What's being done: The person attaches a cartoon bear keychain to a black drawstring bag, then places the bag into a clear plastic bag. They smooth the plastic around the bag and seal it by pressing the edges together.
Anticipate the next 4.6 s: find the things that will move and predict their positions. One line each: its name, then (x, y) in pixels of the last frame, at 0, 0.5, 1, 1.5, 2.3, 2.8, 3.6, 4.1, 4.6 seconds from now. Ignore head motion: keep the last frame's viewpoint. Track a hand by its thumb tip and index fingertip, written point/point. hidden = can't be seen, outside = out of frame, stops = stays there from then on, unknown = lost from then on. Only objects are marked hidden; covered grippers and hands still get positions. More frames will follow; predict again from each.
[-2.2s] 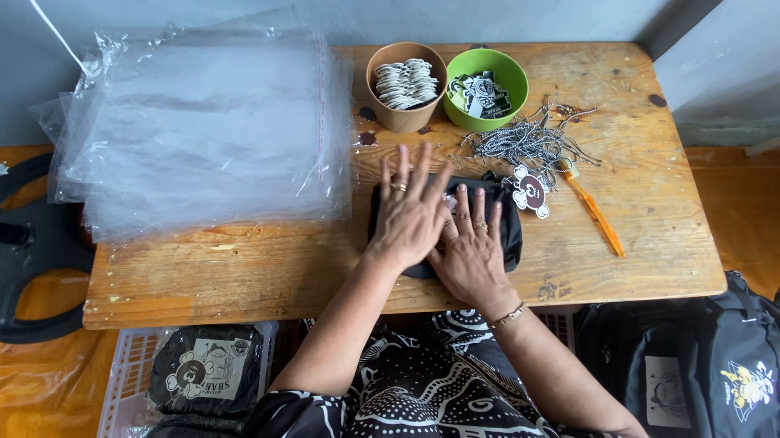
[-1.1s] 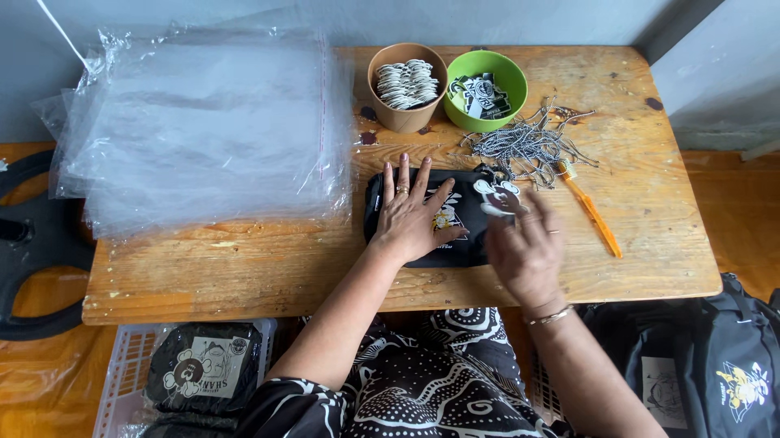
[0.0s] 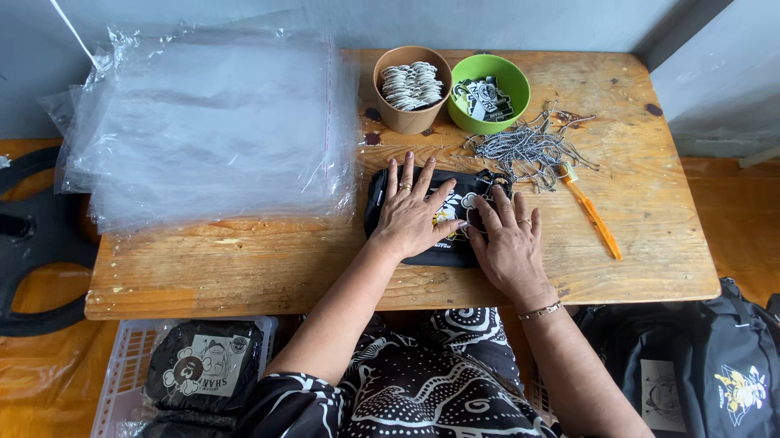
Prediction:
black printed pouch: (439, 218) (439, 210) (439, 205) stops
cartoon skull keychain tag: (485, 209) (484, 191) stops
NAWRI label sticker: hidden hidden hidden hidden hidden hidden (494, 82) (495, 100) (444, 163)
left hand: (464, 224)/(454, 181) (462, 211)/(456, 181) (457, 210)/(450, 176) (467, 204)/(449, 175) (468, 204)/(471, 173) (469, 204)/(470, 172) (472, 203)/(468, 175) (470, 200)/(464, 171) (422, 160)/(446, 183)
right hand: (465, 231)/(476, 199) (429, 265)/(448, 223) (457, 228)/(470, 199) (453, 229)/(467, 205) (461, 99)/(477, 85) (473, 73)/(477, 72) (505, 69)/(504, 68) (501, 95)/(503, 75) (448, 184)/(440, 188)

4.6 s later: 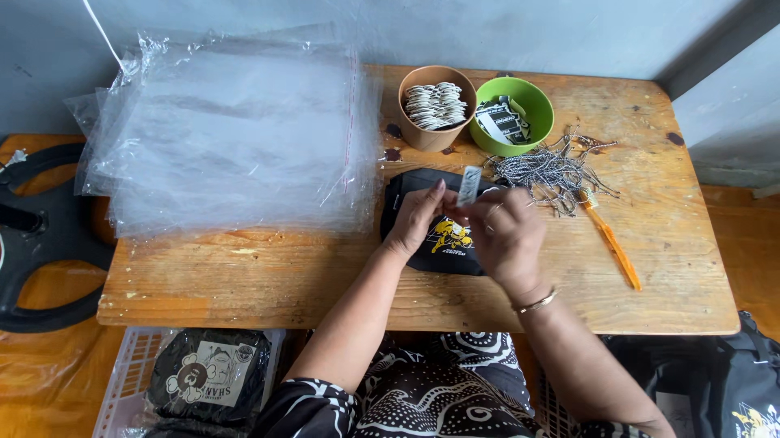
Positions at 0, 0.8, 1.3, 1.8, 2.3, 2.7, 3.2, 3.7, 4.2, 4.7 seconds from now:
black printed pouch: (453, 223) (453, 223) (453, 223) (453, 223) (453, 223) (453, 223) (459, 227) (457, 225) (465, 227) (476, 243)
cartoon skull keychain tag: (502, 213) (502, 213) (502, 213) (502, 213) (502, 213) (502, 213) (502, 213) (502, 213) (502, 213) (539, 243)
NAWRI label sticker: (469, 186) (477, 240) (464, 249) (441, 248) (454, 255) (455, 256) (461, 259) (460, 260) (465, 267) (469, 275)
left hand: (446, 182)/(468, 205) (463, 240)/(466, 244) (443, 239)/(450, 246) (423, 248)/(423, 239) (430, 255)/(430, 247) (443, 261)/(435, 258) (459, 250)/(466, 217) (453, 256)/(460, 218) (458, 263)/(468, 224) (371, 178)/(342, 157)
right hand: (473, 207)/(464, 212) (495, 233)/(495, 237) (483, 251)/(485, 246) (455, 251)/(456, 243) (473, 259)/(475, 249) (471, 261)/(470, 247) (477, 260)/(476, 250) (463, 279)/(461, 265) (467, 268)/(471, 254) (481, 249)/(493, 233)

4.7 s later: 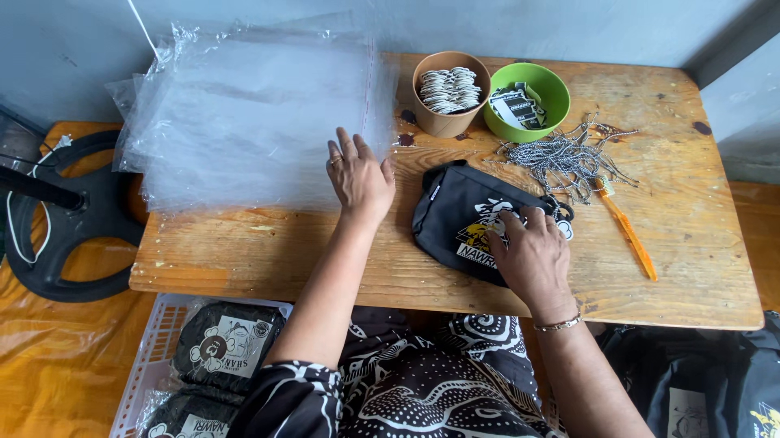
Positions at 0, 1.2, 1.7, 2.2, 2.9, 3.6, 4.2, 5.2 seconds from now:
black printed pouch: (485, 225) (486, 228) (486, 228) (488, 230) (489, 238) (493, 238) (510, 249) (542, 253)
cartoon skull keychain tag: (551, 229) (539, 239) (539, 239) (538, 249) (543, 259) (542, 269) (557, 284) (581, 301)
NAWRI label sticker: (477, 255) (471, 255) (471, 255) (475, 258) (472, 263) (465, 256) (476, 261) (496, 262)
clear plastic bag: (274, 128) (352, 219) (329, 232) (323, 228) (325, 228) (324, 234) (319, 234) (370, 212)
left hand: (385, 160)/(358, 139) (439, 209)/(415, 194) (387, 212)/(393, 188) (369, 212)/(371, 178) (381, 216)/(380, 184) (387, 220)/(403, 196) (434, 239)/(413, 217) (464, 209)/(471, 180)
right hand: (491, 232)/(503, 216) (453, 223)/(473, 185) (501, 215)/(513, 175) (486, 237)/(511, 182) (515, 228)/(543, 205) (517, 244)/(532, 231) (531, 256)/(530, 219) (565, 263)/(562, 236)

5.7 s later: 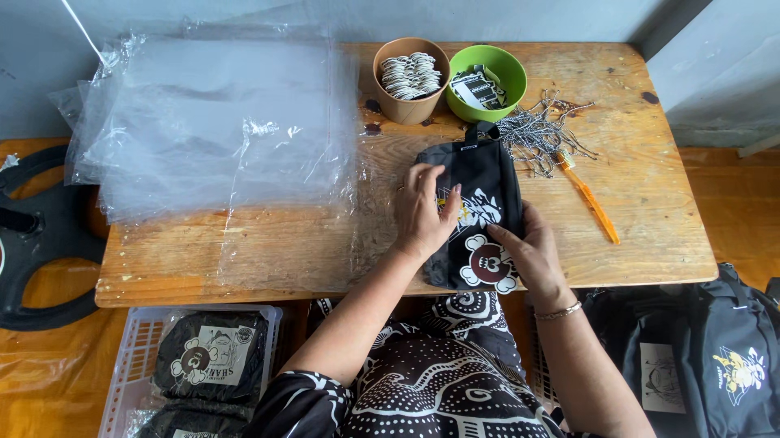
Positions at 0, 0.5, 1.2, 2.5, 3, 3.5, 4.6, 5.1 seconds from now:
black printed pouch: (472, 213) (463, 210) (451, 211) (449, 213) (449, 210) (448, 210) (444, 221) (442, 225)
cartoon skull keychain tag: (490, 263) (480, 259) (472, 256) (470, 259) (470, 255) (469, 255) (464, 268) (459, 270)
clear plastic bag: (335, 209) (331, 208) (322, 220) (321, 220) (320, 218) (322, 221) (326, 221) (330, 218)
left hand: (457, 190)/(443, 169) (462, 183)/(446, 156) (474, 146)/(449, 129) (471, 146)/(451, 139) (458, 136)/(443, 137) (435, 133)/(418, 124) (450, 127)/(441, 145) (470, 135)/(457, 138)
right hand: (480, 227)/(496, 201) (473, 216)/(483, 202) (465, 217)/(479, 196) (489, 167)/(480, 174) (453, 178)/(453, 175) (447, 179)/(452, 187) (445, 181)/(449, 189) (452, 182)/(458, 166)

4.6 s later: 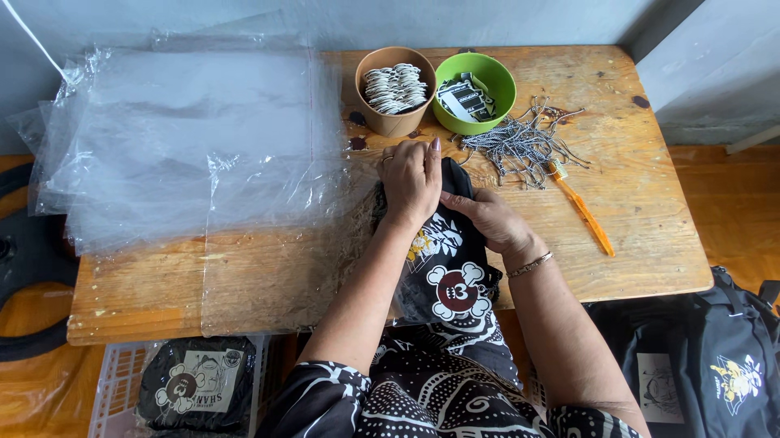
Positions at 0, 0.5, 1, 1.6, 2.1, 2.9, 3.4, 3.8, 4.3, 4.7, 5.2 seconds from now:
black printed pouch: (436, 241) (434, 242) (424, 240) (419, 242) (418, 240) (424, 230) (422, 223) (424, 215) (426, 213) (424, 210) (415, 211)
cartoon skull keychain tag: (458, 291) (453, 290) (442, 287) (437, 290) (437, 288) (434, 277) (435, 266) (437, 256) (437, 257) (433, 253) (425, 251)
NAWRI label sticker: hidden hidden hidden hidden (383, 227) (392, 208) (390, 204) (390, 201) (394, 204) (393, 203) (383, 199)
clear plastic bag: (312, 243) (317, 241) (317, 238) (316, 230) (344, 222) (380, 217) (390, 216) (392, 212) (398, 211) (398, 209) (393, 207)
left hand: (439, 142)/(431, 160) (460, 150)/(447, 153) (432, 169)/(409, 162) (427, 172)/(417, 167) (448, 168)/(447, 171) (438, 255)/(398, 212) (446, 268)/(408, 219) (437, 257)/(403, 221) (412, 267)/(398, 257) (422, 278)/(409, 270) (455, 288)/(410, 232)
right hand: (436, 198)/(441, 207) (443, 198)/(449, 180) (431, 196)/(445, 181) (437, 185)/(447, 198) (444, 185)/(457, 169) (449, 179)/(462, 171) (458, 208)/(484, 194) (458, 219)/(464, 213) (439, 266)/(459, 242) (428, 269)/(450, 243) (452, 259)/(461, 233)

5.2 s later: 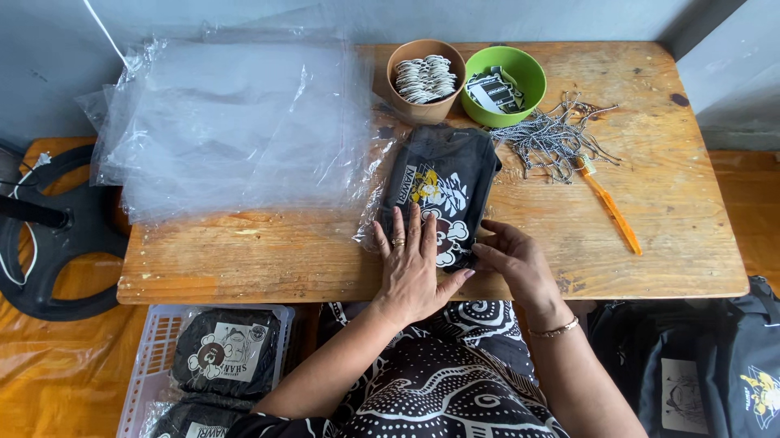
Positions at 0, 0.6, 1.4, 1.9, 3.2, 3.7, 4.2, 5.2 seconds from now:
black printed pouch: (436, 197) (423, 190) (420, 189) (421, 190) (418, 194) (416, 195) (414, 197) (431, 207)
cartoon skull keychain tag: (444, 236) (423, 236) (401, 237) (401, 231) (401, 231) (400, 232) (400, 232) (434, 252)
NAWRI label sticker: (406, 184) (394, 175) (394, 174) (396, 175) (396, 177) (392, 178) (390, 181) hidden
left hand: (471, 272)/(430, 216) (450, 268)/(440, 205) (466, 212)/(449, 163) (464, 199)/(457, 164) (468, 183)/(463, 170) (466, 179)/(466, 167) (474, 180)/(479, 166) (460, 181)/(437, 163)
right hand: (470, 245)/(481, 222) (466, 242)/(457, 234) (489, 175)/(493, 175) (483, 184)/(488, 180) (477, 206)/(466, 195) (475, 200)/(479, 201) (477, 197)/(489, 191) (463, 236)/(462, 235)

